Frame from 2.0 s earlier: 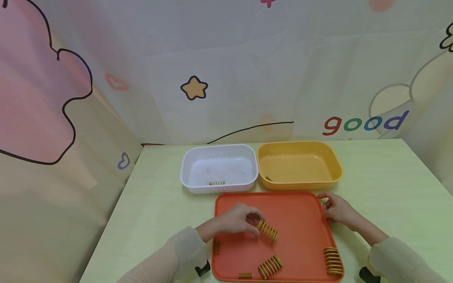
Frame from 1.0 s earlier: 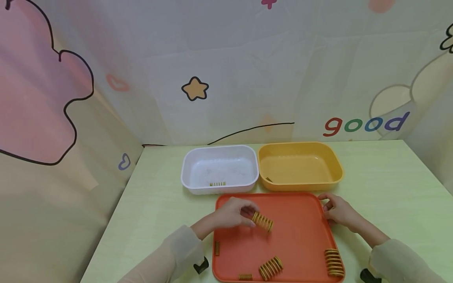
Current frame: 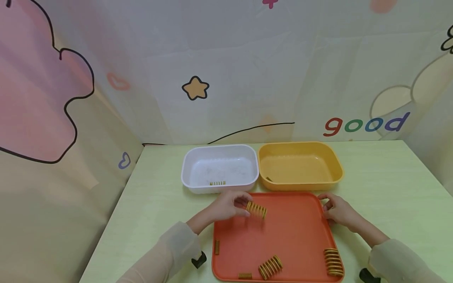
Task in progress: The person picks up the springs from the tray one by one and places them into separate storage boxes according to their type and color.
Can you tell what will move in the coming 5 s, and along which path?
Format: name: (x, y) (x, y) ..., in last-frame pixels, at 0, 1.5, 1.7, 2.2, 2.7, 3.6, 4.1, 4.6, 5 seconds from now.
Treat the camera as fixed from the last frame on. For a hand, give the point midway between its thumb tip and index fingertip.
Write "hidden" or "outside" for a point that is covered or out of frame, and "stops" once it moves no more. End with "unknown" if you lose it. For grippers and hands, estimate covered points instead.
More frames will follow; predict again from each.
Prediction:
large yellow coil spring: (256, 209) (246, 195) (246, 194) (242, 189) (239, 185) (236, 180) (233, 178) (230, 175) (229, 174)
left hand: (253, 204) (243, 191) (242, 191) (239, 186) (236, 181) (233, 178) (231, 175) (229, 172) (228, 171)

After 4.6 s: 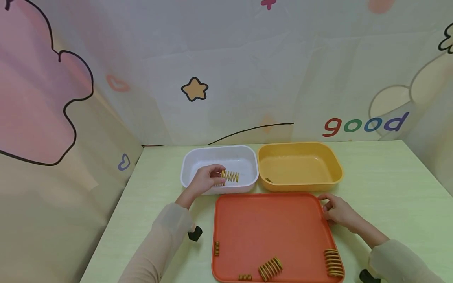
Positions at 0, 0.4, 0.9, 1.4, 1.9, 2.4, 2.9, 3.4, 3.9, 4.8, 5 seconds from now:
large yellow coil spring: (230, 176) (229, 175) (227, 173) (225, 174) (224, 173) (222, 172) (222, 173) (220, 179) stops
left hand: (228, 173) (227, 172) (227, 171) (224, 171) (225, 169) (221, 169) (221, 170) (221, 167) (217, 167) (217, 171) (218, 174)

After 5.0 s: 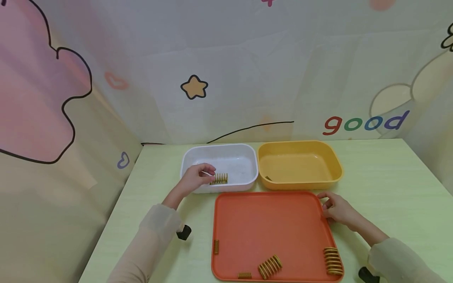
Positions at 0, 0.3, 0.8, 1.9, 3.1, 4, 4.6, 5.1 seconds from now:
left hand: (218, 172) (218, 175) (220, 183) (219, 200) stops
right hand: (315, 202) (316, 202) (315, 202) (315, 202) (315, 202) (315, 202) (314, 198) (301, 195)

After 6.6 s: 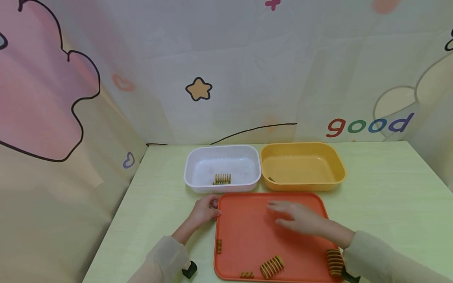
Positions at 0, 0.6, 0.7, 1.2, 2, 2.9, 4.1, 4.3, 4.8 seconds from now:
right hand: (270, 209) (263, 215) (262, 216) (254, 220) (243, 226) (234, 233) (224, 236) stops

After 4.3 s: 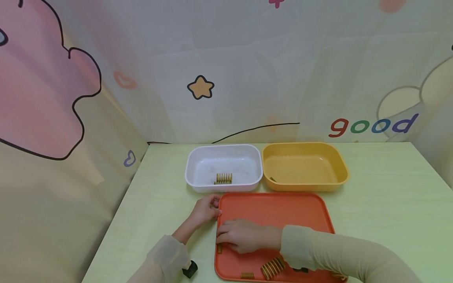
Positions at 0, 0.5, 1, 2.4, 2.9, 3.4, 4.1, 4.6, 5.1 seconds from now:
small yellow coil spring: (219, 248) (220, 249) (223, 247) (232, 245) (233, 239) (233, 232) (239, 218) (243, 207) (251, 198)
right hand: (224, 236) (224, 237) (228, 236) (236, 235) (237, 230) (238, 224) (244, 213) (248, 203) (255, 195)

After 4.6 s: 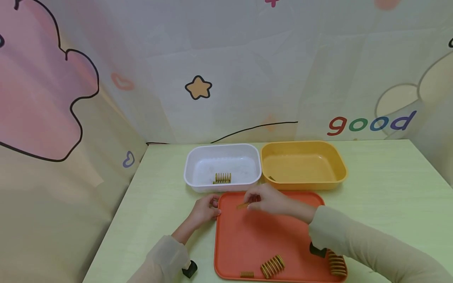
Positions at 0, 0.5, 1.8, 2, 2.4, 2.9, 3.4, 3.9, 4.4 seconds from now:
small yellow coil spring: (242, 207) (249, 197) (264, 180) (265, 177) (268, 172) (272, 170) (274, 170) stops
right hand: (247, 202) (253, 194) (267, 178) (268, 176) (271, 172) (274, 169) (276, 170) stops

